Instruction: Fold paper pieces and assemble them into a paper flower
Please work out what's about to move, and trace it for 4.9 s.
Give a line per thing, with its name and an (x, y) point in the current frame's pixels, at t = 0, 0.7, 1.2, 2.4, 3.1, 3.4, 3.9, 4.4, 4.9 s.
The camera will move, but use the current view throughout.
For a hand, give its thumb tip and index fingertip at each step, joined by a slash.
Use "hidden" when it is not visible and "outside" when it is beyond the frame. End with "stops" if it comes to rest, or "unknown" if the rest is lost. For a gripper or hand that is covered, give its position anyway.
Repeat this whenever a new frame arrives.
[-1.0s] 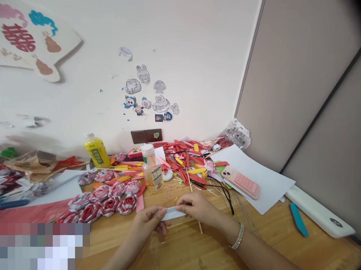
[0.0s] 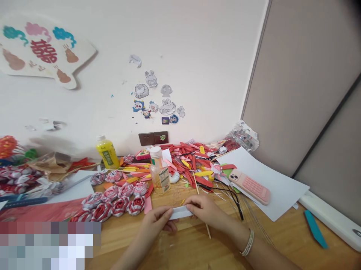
narrow folded white paper strip: (180, 213) (181, 213) (178, 216) (174, 212) (172, 209) (171, 208) (170, 215) (169, 217) (169, 212)
left hand: (177, 210)/(177, 218) (177, 211)/(175, 216) (179, 218)/(177, 217) (167, 201)/(166, 210) (173, 206)/(172, 216) (180, 213)/(178, 228) (171, 207)/(169, 231) (161, 202)/(164, 224) (158, 200)/(156, 225)
right hand: (187, 208)/(183, 211) (182, 214)/(178, 212) (181, 220)/(180, 221) (181, 215)/(183, 224) (178, 219)/(184, 229) (176, 221)/(177, 234) (178, 229)/(186, 243) (179, 226)/(185, 241) (181, 216)/(185, 231)

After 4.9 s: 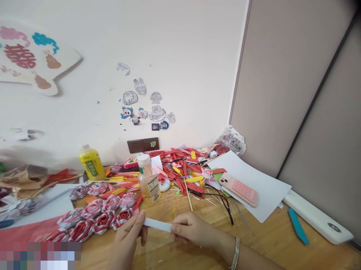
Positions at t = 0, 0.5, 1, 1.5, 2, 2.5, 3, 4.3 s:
narrow folded white paper strip: (157, 224) (160, 223) (159, 225) (161, 222) (175, 202) stops
pink phone: (239, 189) (239, 189) (239, 189) (239, 189) (239, 189) (237, 188) (236, 184) (243, 180)
large white paper sheet: (254, 182) (254, 182) (254, 182) (254, 182) (254, 182) (254, 178) (255, 175) (262, 181)
left hand: (147, 211)/(143, 240) (152, 211)/(148, 237) (148, 211)/(151, 238) (148, 212)/(144, 237) (140, 210)/(144, 224) (146, 210)/(149, 226) (150, 212)/(152, 228) (156, 214)/(155, 232)
right hand: (171, 227)/(175, 243) (172, 223)/(173, 239) (172, 230)/(177, 244) (175, 224)/(181, 237) (177, 213)/(188, 217) (234, 191)/(237, 183) (237, 187)/(237, 184) (240, 176)/(239, 179)

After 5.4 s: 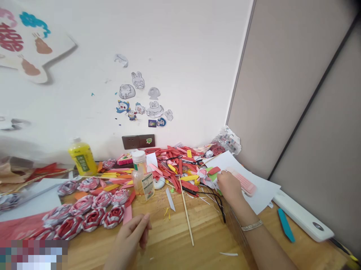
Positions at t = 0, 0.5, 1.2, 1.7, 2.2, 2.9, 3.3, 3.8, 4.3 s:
stack of small white papers: hidden (220, 181) (229, 178) (176, 217) (145, 229) (148, 223) (146, 232) (139, 227) (139, 227)
white rectangular paper piece: hidden hidden hidden hidden hidden hidden (146, 217) (155, 230) (161, 225)
left hand: (152, 213)/(150, 232) (153, 214)/(151, 233) (155, 214)/(151, 233) (168, 241)/(160, 206) (140, 231)/(146, 228) (148, 234)/(150, 238) (138, 219)/(142, 225) (158, 219)/(158, 226) (167, 226)/(166, 236)
right hand: (221, 182)/(220, 182) (222, 189)/(225, 178) (226, 182)/(224, 167) (174, 224)/(172, 189) (168, 221)/(167, 209) (172, 225)/(165, 227) (172, 222)/(166, 225) (166, 225)/(165, 229) (165, 220)/(168, 221)

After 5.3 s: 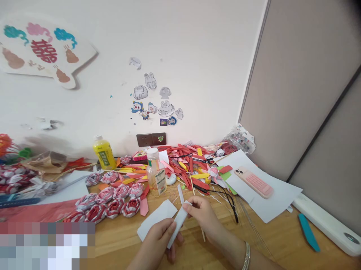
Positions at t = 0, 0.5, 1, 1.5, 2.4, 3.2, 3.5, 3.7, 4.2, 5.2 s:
white rectangular paper piece: (178, 223) (178, 222) (183, 213) (184, 210) (184, 209) (188, 207) (188, 207) (184, 207) (179, 229) (177, 230)
left hand: (179, 220)/(181, 239) (180, 218)/(178, 241) (177, 218)/(174, 228) (178, 216)/(175, 220) (176, 215)/(172, 220) (179, 216)/(179, 231) (180, 220)/(177, 235) (179, 220)/(174, 234) (182, 223)/(181, 237) (184, 224)/(181, 238)
right hand: (183, 204)/(186, 211) (178, 215)/(179, 217) (183, 206)/(186, 210) (185, 202)/(187, 206) (185, 202)/(187, 206) (177, 223)/(178, 227) (178, 214)/(180, 227) (188, 199)/(191, 215) (179, 220)/(185, 232) (179, 217)/(186, 224)

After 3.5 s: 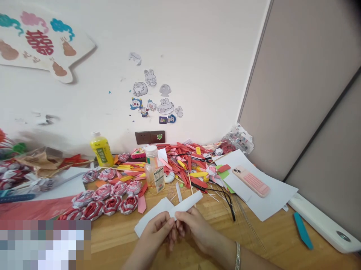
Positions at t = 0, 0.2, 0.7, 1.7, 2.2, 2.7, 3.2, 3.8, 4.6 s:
white rectangular paper piece: (186, 205) (182, 204) (177, 226) (175, 228) (174, 224) (174, 222) stops
left hand: (178, 217)/(175, 232) (176, 218)/(171, 231) (180, 220)/(178, 234) (182, 221)/(179, 235) (181, 221)/(173, 239) (179, 221)/(172, 235) (178, 221)/(170, 234) (181, 221)/(172, 233) (182, 219)/(177, 232)
right hand: (176, 212)/(178, 225) (186, 196)/(189, 212) (177, 217)/(182, 229) (177, 214)/(183, 221) (177, 220)/(182, 227) (176, 219)/(178, 225) (180, 211)/(187, 222) (179, 212)/(187, 221) (177, 214)/(183, 228)

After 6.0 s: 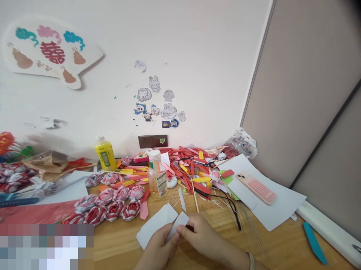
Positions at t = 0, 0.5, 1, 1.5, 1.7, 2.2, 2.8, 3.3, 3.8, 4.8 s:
white rectangular paper piece: (178, 227) (177, 226) (179, 227) (180, 227) (179, 224) (179, 223) (182, 218) (182, 217) (179, 229) (178, 234)
right hand: (177, 227)/(179, 237) (178, 225)/(181, 237) (183, 214)/(190, 224) (183, 214)/(192, 223) (181, 216)/(184, 225) (181, 219)/(185, 238) (191, 202)/(193, 220) (192, 201)/(194, 215) (189, 205)/(192, 222) (186, 211)/(177, 220)

